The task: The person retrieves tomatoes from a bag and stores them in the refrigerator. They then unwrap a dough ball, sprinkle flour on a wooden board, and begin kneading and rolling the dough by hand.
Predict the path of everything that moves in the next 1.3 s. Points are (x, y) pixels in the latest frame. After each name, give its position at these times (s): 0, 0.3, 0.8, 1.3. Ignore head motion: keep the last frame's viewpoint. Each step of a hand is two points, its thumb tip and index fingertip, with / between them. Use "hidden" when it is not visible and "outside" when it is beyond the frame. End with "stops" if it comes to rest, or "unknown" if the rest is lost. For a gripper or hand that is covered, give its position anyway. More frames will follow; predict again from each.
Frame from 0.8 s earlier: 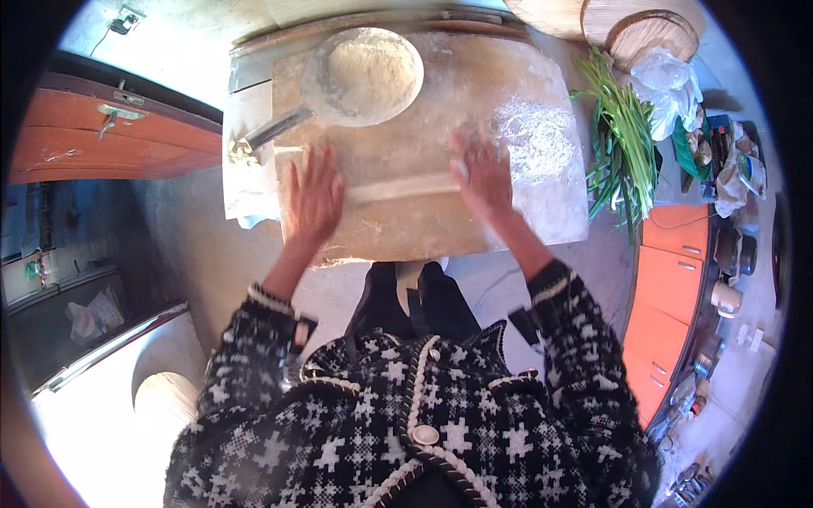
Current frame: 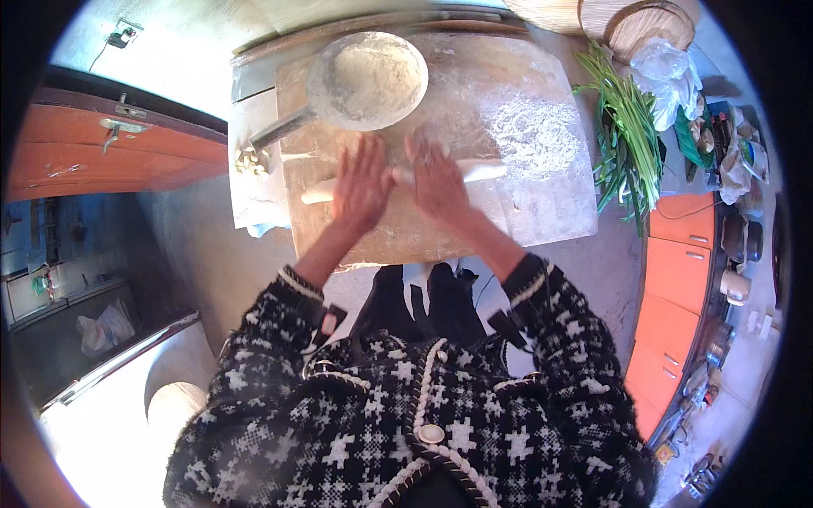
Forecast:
long roll of dough: (403, 177) (400, 200) (400, 194) (392, 169)
left hand: (392, 175)/(381, 143) (372, 219)/(356, 180) (341, 212)/(322, 178) (350, 165)/(337, 139)
right hand: (398, 170)/(414, 132) (427, 213)/(423, 177) (457, 195)/(457, 162) (411, 159)/(417, 138)

